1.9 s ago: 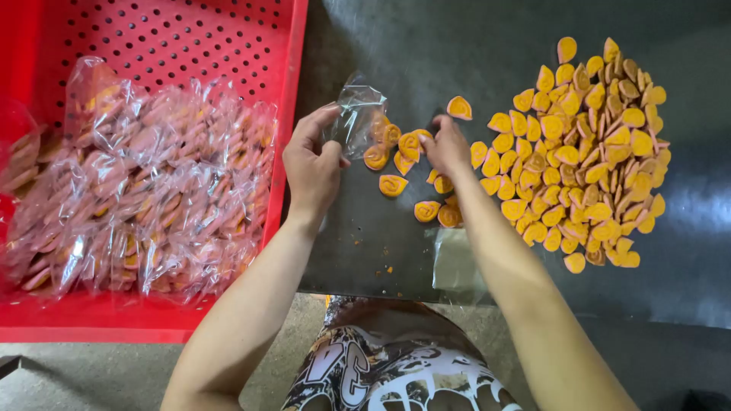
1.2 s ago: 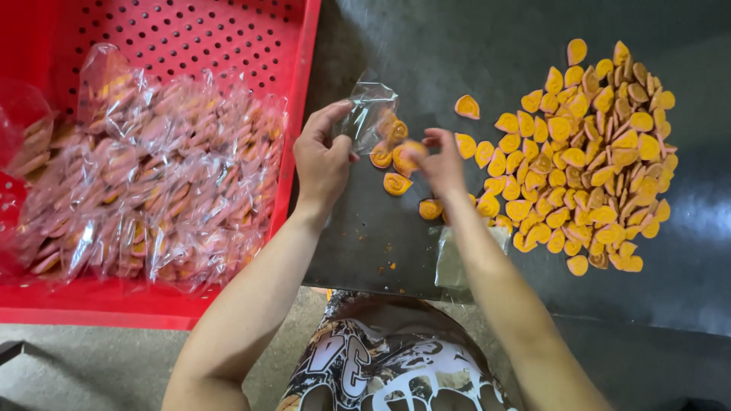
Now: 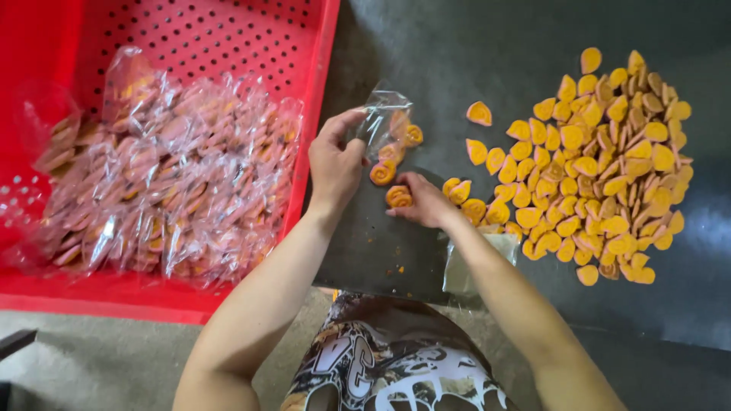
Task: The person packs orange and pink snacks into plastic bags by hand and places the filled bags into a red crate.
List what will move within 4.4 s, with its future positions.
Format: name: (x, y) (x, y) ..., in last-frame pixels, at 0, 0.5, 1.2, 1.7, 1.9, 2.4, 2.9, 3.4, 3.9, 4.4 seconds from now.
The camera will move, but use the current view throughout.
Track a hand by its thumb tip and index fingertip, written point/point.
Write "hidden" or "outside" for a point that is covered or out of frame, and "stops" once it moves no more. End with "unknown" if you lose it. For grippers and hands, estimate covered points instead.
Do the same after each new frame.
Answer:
clear plastic bag: (386, 123) (396, 130) (494, 210) (494, 207) (483, 221) (482, 259) (137, 56) (118, 96) stops
clear plastic bag: hidden hidden hidden hidden hidden hidden hidden (480, 257) (472, 241) (432, 223)
stack of orange and pink snacks: (400, 196) (391, 167) (489, 223) (491, 206) (481, 219) (479, 277) (299, 191) (117, 104) stops
left hand: (356, 142)/(365, 112) (367, 150)/(379, 119) (486, 234)/(502, 190) (476, 251)/(520, 224) (464, 237)/(486, 192) (474, 271)/(484, 237) (169, 67)/(123, 46) (351, 148)/(350, 114) (453, 238)/(437, 215) (431, 232)/(421, 221)
right hand: (390, 211)/(398, 181) (377, 173)/(407, 155) (482, 231)/(487, 216) (485, 215)/(506, 201) (481, 238)/(488, 206) (484, 251)/(506, 264) (493, 279)/(497, 271) (470, 264)/(474, 270) (473, 245)/(476, 254) (419, 226)/(426, 228)

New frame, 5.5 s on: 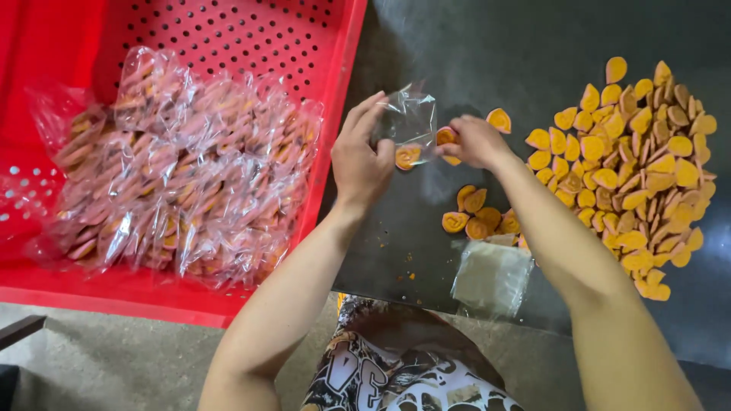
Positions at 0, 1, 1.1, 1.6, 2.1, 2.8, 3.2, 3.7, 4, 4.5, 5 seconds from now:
clear plastic bag: (408, 122) (422, 135) (422, 134) (421, 135) (427, 152) (435, 161) (446, 148) (454, 165) (442, 185) (469, 194) (509, 250)
stack of orange and pink snacks: (448, 142) (421, 175) (421, 182) (416, 194) (494, 165) (441, 175) (450, 176) (443, 184) (439, 188) (472, 221) (524, 288)
left hand: (378, 139)/(384, 96) (385, 144)/(395, 110) (384, 144)/(393, 110) (384, 142)/(394, 109) (384, 146)/(399, 114) (422, 188)/(423, 137) (421, 188)/(439, 141) (422, 212)/(449, 164) (417, 195)/(429, 138) (434, 182)/(411, 147) (479, 244)/(496, 213)
right hand: (436, 152)/(446, 133) (407, 172)/(419, 160) (412, 178)/(424, 152) (402, 198)/(417, 167) (473, 165)/(500, 144) (420, 180)/(437, 148) (421, 171)/(447, 150) (433, 185)/(452, 172) (441, 178)/(450, 150) (471, 187)/(487, 203) (504, 236)/(521, 243)

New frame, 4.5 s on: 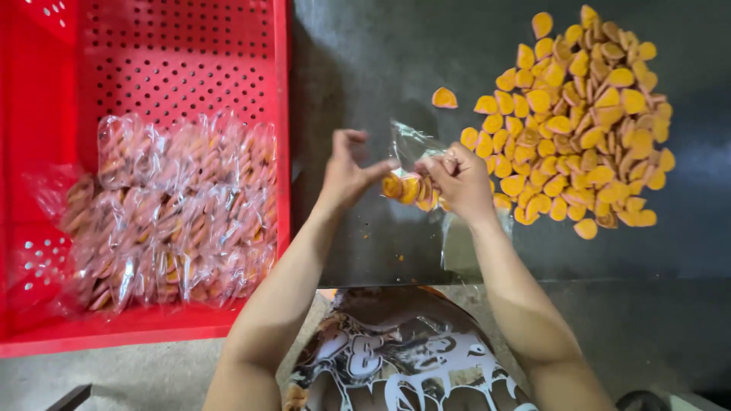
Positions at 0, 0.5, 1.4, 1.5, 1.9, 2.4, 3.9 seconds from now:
clear plastic bag: (412, 167) (455, 212) (226, 134) (140, 170) stops
clear plastic bag: hidden hidden hidden (497, 246) (492, 243) (417, 211) (404, 154)
stack of orange and pink snacks: (408, 188) (451, 238) (170, 182) (140, 176) stops
left hand: (393, 165)/(367, 139) (445, 213)/(455, 181) (226, 134)/(209, 109) (310, 131)/(305, 117) (426, 198)/(421, 174) (407, 213)/(400, 213) (382, 175)/(393, 153)
right hand: (429, 162)/(448, 174) (467, 200)/(484, 204) (499, 245)/(503, 247) (503, 245)/(506, 250) (496, 236)/(503, 245) (426, 201)/(431, 211) (464, 204)/(471, 196)

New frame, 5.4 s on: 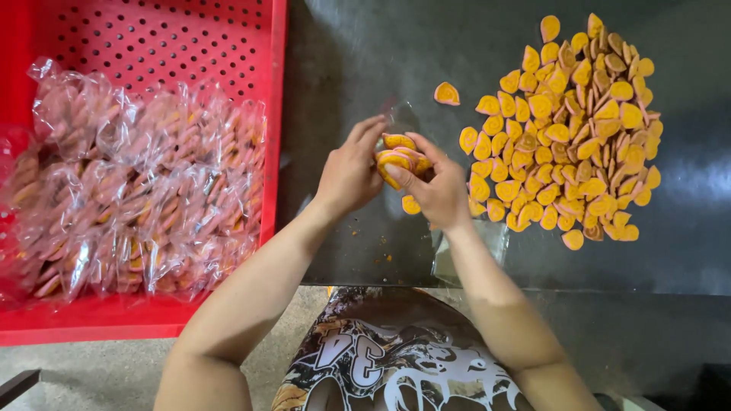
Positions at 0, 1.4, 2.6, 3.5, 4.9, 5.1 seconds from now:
clear plastic bag: (396, 131) (410, 153) (184, 111) hidden hidden hidden
clear plastic bag: hidden hidden hidden (478, 237) (421, 170) (429, 155)
stack of orange and pink snacks: (400, 159) (405, 175) (179, 121) hidden hidden hidden
left hand: (383, 164)/(386, 126) (399, 157)/(384, 121) (221, 126)/(231, 84) (410, 192)/(415, 162) (408, 181)/(397, 175) (414, 183)/(414, 180)
right hand: (393, 168)/(405, 135) (416, 169)/(417, 165) (492, 243)/(496, 248) (477, 245)/(485, 255) (425, 178)/(431, 188) (428, 173)/(443, 178)

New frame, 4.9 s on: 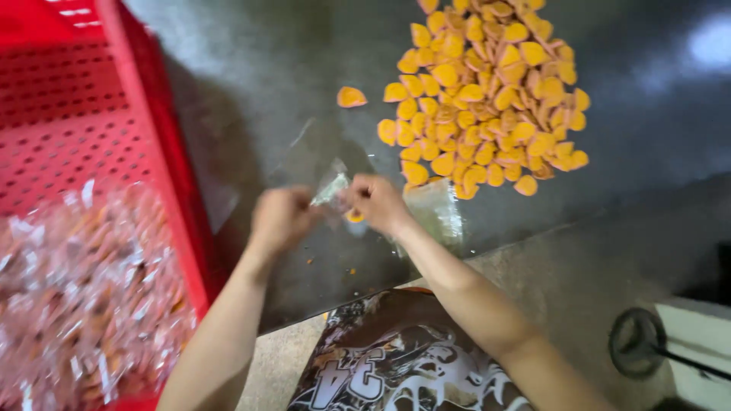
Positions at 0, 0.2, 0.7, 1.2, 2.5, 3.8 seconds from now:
clear plastic bag: (332, 194) (335, 177) (312, 164) (279, 163) (278, 186) (287, 187)
stack of orange and pink snacks: hidden hidden hidden hidden (383, 147) (388, 180)
bunch of loose orange snacks: hidden (482, 142) (466, 132) (348, 150) (362, 128) (362, 128)
stack of empty plastic bags: (431, 217) (431, 217) (431, 217) (399, 272) (410, 243) (410, 243)
left hand: (322, 211)/(310, 209) (324, 213)/(323, 211) (281, 193)/(289, 164) (259, 190)/(259, 158) (260, 200)/(262, 167) (263, 200)/(268, 171)
right hand: (340, 199)/(352, 206) (346, 191)/(361, 190) (465, 121)/(495, 104) (361, 140)/(377, 118) (377, 143)/(386, 133) (380, 190)/(398, 165)

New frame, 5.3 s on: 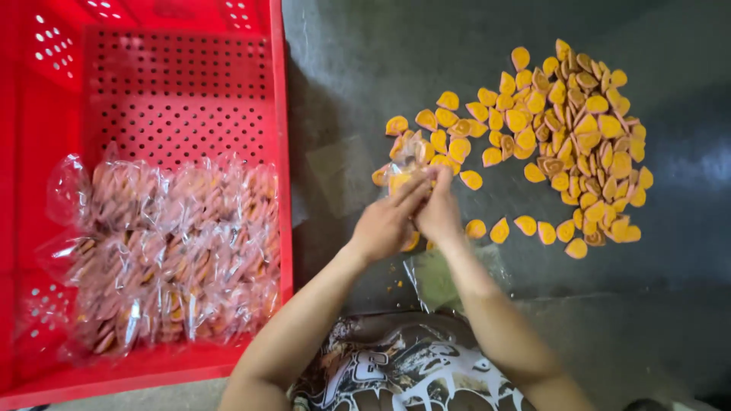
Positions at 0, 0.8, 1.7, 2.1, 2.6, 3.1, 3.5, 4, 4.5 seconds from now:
clear plastic bag: (408, 169) (441, 228) (267, 143) (238, 135) stops
clear plastic bag: hidden hidden hidden hidden (506, 278) (550, 232) (483, 199) (413, 189) (414, 214)
stack of orange and pink snacks: (403, 183) (438, 243) hidden hidden hidden hidden hidden hidden hidden
left hand: (405, 220)/(428, 185) (425, 240)/(429, 216) (280, 149)/(277, 134) (396, 196)/(395, 177) (407, 213)/(405, 199) (410, 226)/(409, 206) (435, 243)/(430, 226) (394, 193)/(388, 203) (392, 214)/(395, 211)
right hand: (410, 192)/(426, 171) (443, 220)/(452, 217) (502, 292)/(512, 298) (536, 291)/(531, 300) (499, 292)/(497, 294) (566, 243)/(567, 244) (512, 225)/(504, 220) (503, 203)/(519, 196) (420, 227)/(427, 224)

